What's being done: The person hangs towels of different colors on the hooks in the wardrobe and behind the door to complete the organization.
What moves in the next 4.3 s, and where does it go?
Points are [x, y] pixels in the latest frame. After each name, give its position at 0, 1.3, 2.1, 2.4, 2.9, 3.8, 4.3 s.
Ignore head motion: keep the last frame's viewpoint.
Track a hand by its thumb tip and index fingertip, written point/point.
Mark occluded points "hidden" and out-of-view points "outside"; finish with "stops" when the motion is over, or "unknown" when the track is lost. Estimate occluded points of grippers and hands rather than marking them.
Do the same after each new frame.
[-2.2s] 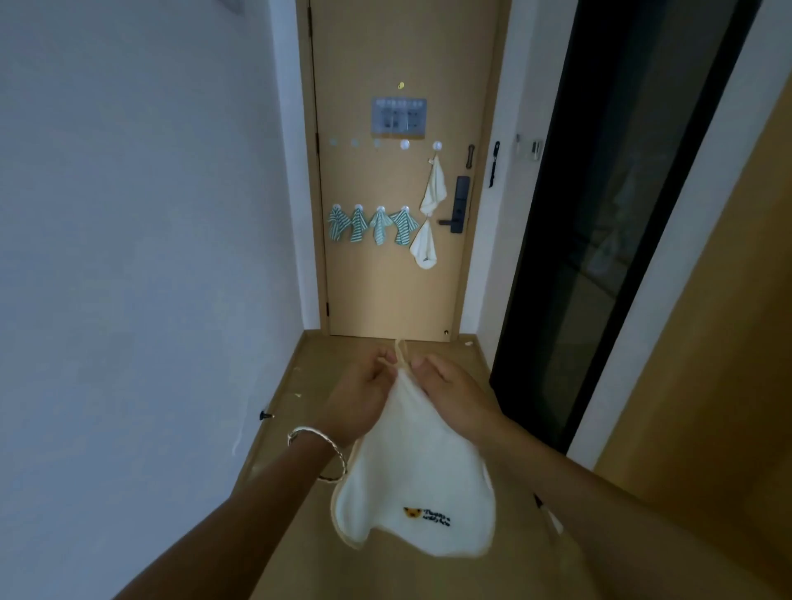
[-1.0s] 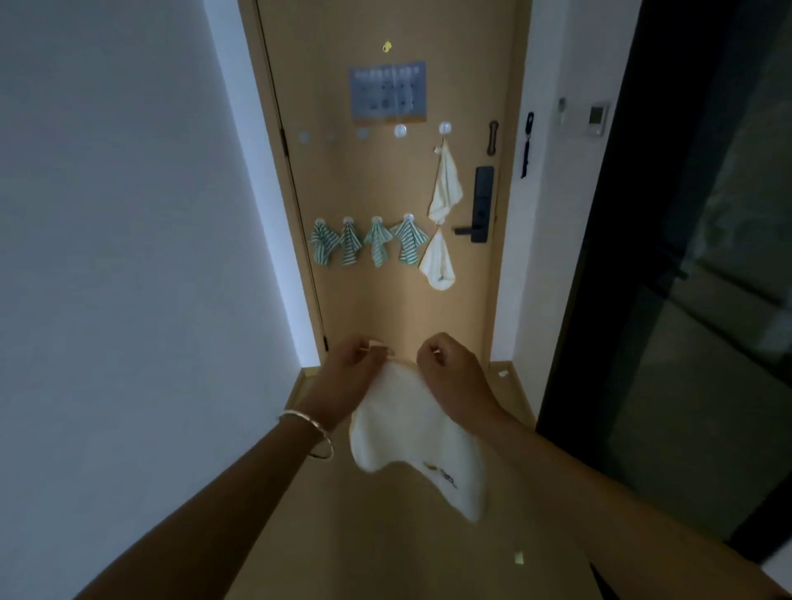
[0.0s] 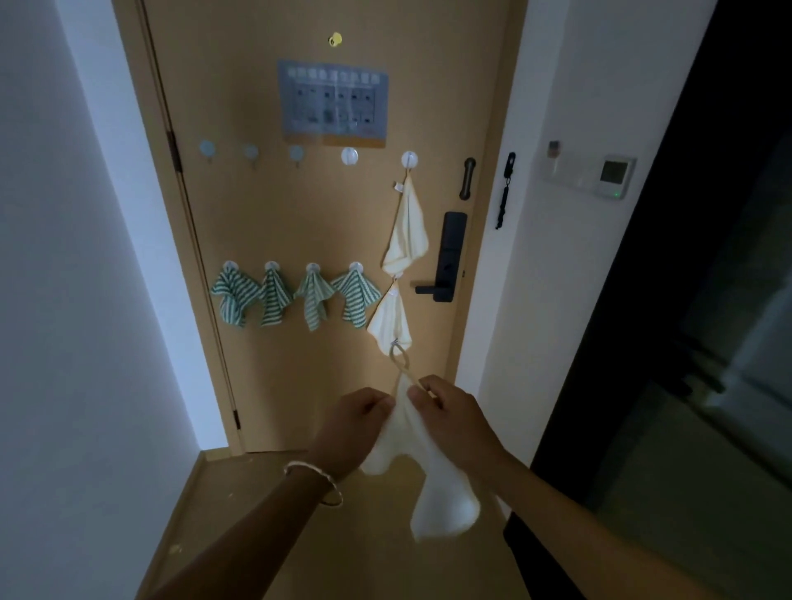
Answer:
cream towel with bear embroidery: [418, 455] [391, 228] [359, 191] [362, 196] [368, 201] [375, 194] [368, 201]
left hand: [388, 397]/[397, 411] [375, 203]/[374, 213] [352, 163]/[348, 172] [353, 167]/[348, 176] [355, 188]/[355, 192] [360, 248]/[363, 249] [254, 278]/[257, 280]
right hand: [413, 383]/[415, 405] [378, 199]/[384, 210] [356, 158]/[355, 168] [357, 164]/[359, 176] [358, 185]/[360, 192] [367, 251]/[367, 259] [265, 277]/[265, 287]

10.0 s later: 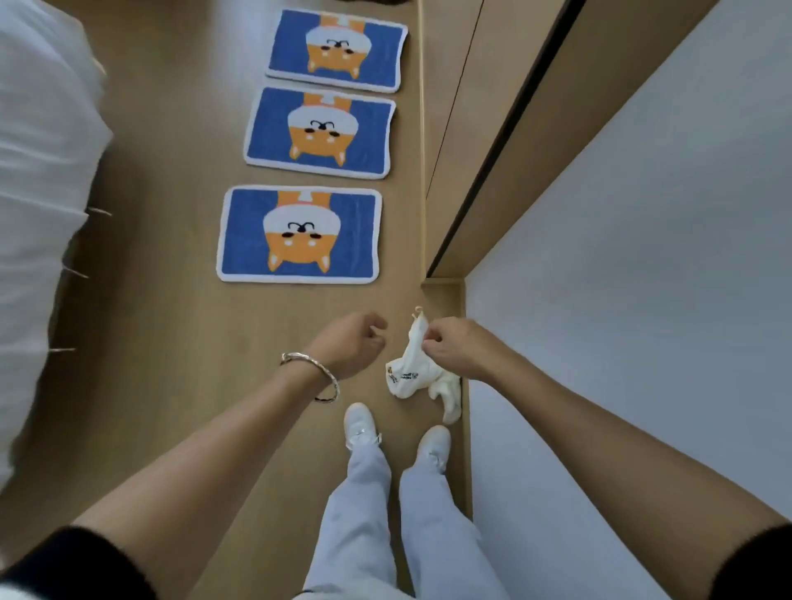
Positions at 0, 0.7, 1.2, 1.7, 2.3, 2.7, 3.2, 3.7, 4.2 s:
cream towel with bear embroidery: [413, 361] [413, 361] [413, 361] [414, 361] [357, 250] [316, 54] hidden hidden hidden
left hand: [380, 331]/[389, 323] [389, 382]/[393, 376] [398, 377]/[402, 372] [403, 361]/[400, 369] [359, 183]/[363, 194] outside unknown
right hand: [428, 337]/[430, 352] [429, 386]/[428, 393] [438, 364]/[445, 357] [410, 368]/[402, 362] [408, 230]/[400, 213] [223, 7]/outside unknown

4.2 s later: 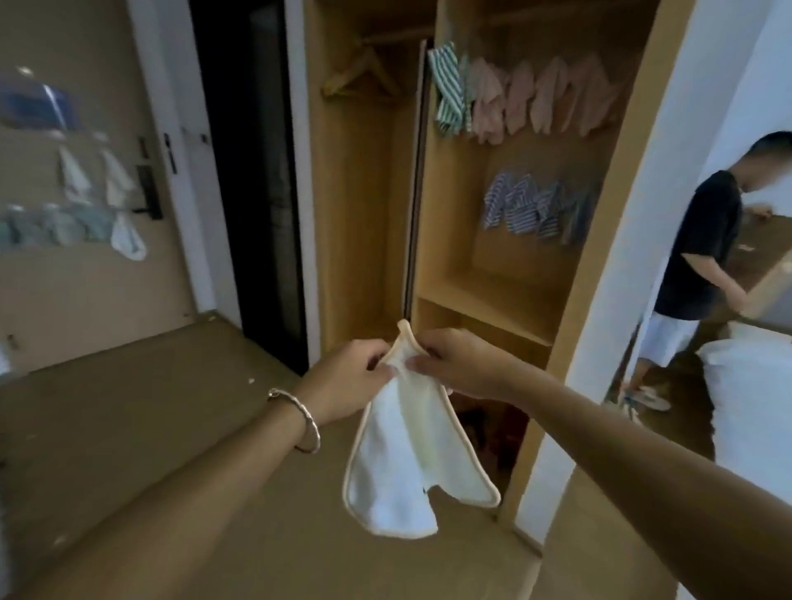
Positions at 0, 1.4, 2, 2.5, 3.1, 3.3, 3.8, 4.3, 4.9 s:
cream towel with bear embroidery: [408, 445] [119, 256] [98, 240] [100, 211] [80, 190] [66, 183] [57, 183] [57, 171] [20, 167]
left hand: [398, 365]/[392, 377] [111, 224]/[118, 227] [81, 224]/[81, 232] [81, 197]/[87, 207] [67, 173]/[67, 181] [55, 165]/[58, 173] [48, 167]/[49, 176] [43, 156]/[43, 163] [7, 152]/[9, 161]
right hand: [405, 356]/[407, 365] [131, 241]/[135, 252] [101, 220]/[110, 230] [91, 195]/[101, 198] [74, 171]/[80, 178] [63, 164]/[67, 172] [52, 167]/[55, 171] [46, 157]/[53, 162] [8, 151]/[11, 157]

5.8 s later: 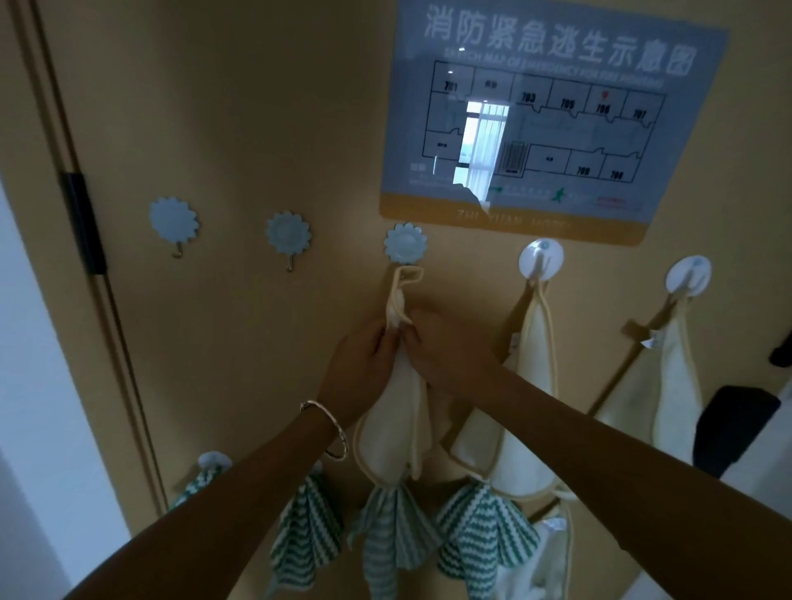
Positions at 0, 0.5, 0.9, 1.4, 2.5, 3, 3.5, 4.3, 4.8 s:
cream towel with bear embroidery: [395, 408] [390, 420] [391, 427] [443, 424] hidden hidden hidden hidden hidden
left hand: [394, 324]/[392, 347] [385, 341]/[390, 361] [377, 383]/[376, 398] outside unknown
right hand: [403, 319]/[404, 328] [395, 339]/[398, 352] [389, 377]/[394, 393] outside unknown

